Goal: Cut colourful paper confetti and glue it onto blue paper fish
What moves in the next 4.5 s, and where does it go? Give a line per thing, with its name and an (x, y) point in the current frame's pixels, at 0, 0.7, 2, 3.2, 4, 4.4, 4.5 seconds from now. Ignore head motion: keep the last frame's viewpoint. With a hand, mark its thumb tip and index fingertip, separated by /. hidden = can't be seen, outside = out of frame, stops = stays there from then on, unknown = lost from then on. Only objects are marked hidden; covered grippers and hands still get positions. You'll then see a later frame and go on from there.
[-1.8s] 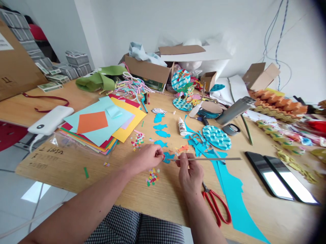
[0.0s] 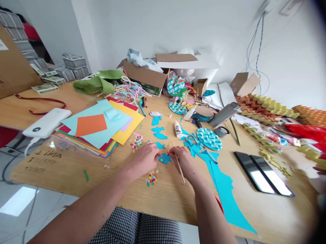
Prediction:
thin wooden stick: (178, 163) (173, 164) (173, 166) (193, 145) (185, 144) stops
right hand: (172, 153)/(169, 158) (170, 154)/(167, 158) (169, 155)/(169, 159) (180, 145)/(174, 151) (174, 146)/(171, 155) stops

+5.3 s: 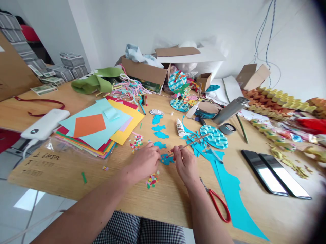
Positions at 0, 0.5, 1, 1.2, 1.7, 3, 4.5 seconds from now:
thin wooden stick: (188, 145) (195, 146) (203, 162) (199, 173) (199, 176) (192, 164) (197, 169)
left hand: (156, 158)/(162, 162) (156, 158)/(162, 162) (154, 152)/(160, 157) (153, 151)/(159, 155) (152, 147)/(158, 150) (156, 148)/(161, 153) (153, 148)/(160, 151)
right hand: (175, 147)/(171, 154) (178, 148)/(174, 156) (184, 161)/(174, 169) (182, 170)/(171, 177) (181, 173)/(172, 183) (179, 164)/(171, 173) (181, 167)/(171, 177)

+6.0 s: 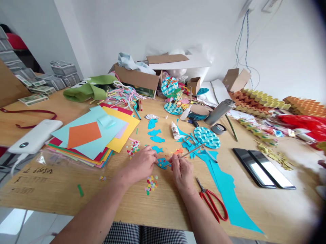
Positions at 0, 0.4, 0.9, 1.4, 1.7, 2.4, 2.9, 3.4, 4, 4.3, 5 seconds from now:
left hand: (153, 161)/(159, 165) (153, 162)/(160, 166) (154, 164)/(162, 169) (155, 168)/(163, 169) (157, 167)/(163, 168) (156, 167)/(163, 168) (159, 166)/(165, 168) (160, 166)/(165, 168) (157, 166)/(166, 166) (154, 162)/(162, 163) (160, 164)/(164, 161)

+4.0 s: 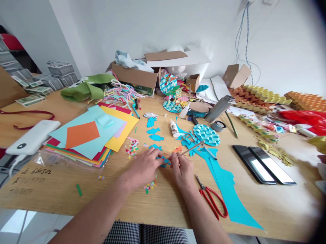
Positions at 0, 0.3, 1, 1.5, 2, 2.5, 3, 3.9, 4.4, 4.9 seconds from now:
thin wooden stick: (185, 152) (185, 152) (185, 151) (191, 153) (180, 165) (178, 166) (192, 155) (185, 155) (184, 154) (182, 156)
left hand: (156, 164)/(164, 165) (153, 161)/(161, 161) (159, 162)/(162, 159) (158, 163)/(164, 156) (149, 149)/(155, 144) (144, 143)/(149, 139) (145, 144)/(150, 139) (145, 144)/(151, 140) (147, 147)/(154, 144) (153, 159)/(159, 162)
right hand: (173, 153)/(169, 163) (173, 153)/(169, 163) (172, 154)/(168, 163) (176, 154)/(169, 163) (167, 167)/(162, 178) (165, 167)/(161, 179) (177, 154)/(169, 160) (172, 154)/(166, 160) (170, 155)/(166, 161) (168, 156)/(164, 163)

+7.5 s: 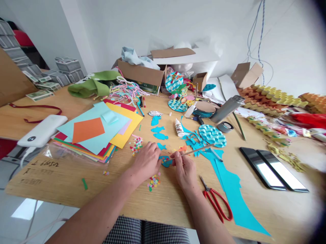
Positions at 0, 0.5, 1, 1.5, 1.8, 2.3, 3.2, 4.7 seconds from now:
thin wooden stick: (190, 152) (187, 153) (190, 154) (212, 158) (205, 150) (172, 146) (172, 130) (168, 134)
blue paper fish with confetti dots: (167, 161) (166, 161) (166, 161) (165, 161) (165, 161) (164, 161) (158, 143) (160, 145)
left hand: (161, 158)/(159, 158) (159, 158)/(159, 158) (158, 159)/(159, 158) (156, 157)/(158, 158) (156, 157)/(157, 157) (156, 158)/(157, 158) (157, 142)/(156, 148) (155, 142)/(154, 148)
right hand: (176, 153)/(170, 160) (175, 153)/(170, 160) (175, 154)/(170, 161) (196, 154)/(188, 160) (194, 149)/(187, 149) (174, 157)/(175, 163) (162, 139)/(162, 145) (156, 150)/(163, 153)

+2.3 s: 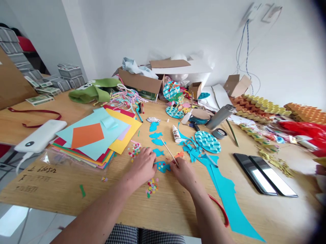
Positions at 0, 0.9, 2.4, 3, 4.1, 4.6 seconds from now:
thin wooden stick: (170, 152) (170, 137) (166, 140) (171, 139) stops
blue paper fish with confetti dots: (162, 167) (156, 149) stops
left hand: (154, 163)/(156, 164) (156, 148)/(155, 154) (154, 147)/(152, 153) (158, 150)/(154, 157) (159, 152)/(156, 158) (157, 148)/(150, 156)
right hand: (172, 163)/(173, 169) (160, 145)/(161, 151) (155, 156)/(161, 158) (159, 150)/(162, 156) (161, 148)/(166, 155) (162, 147)/(166, 155)

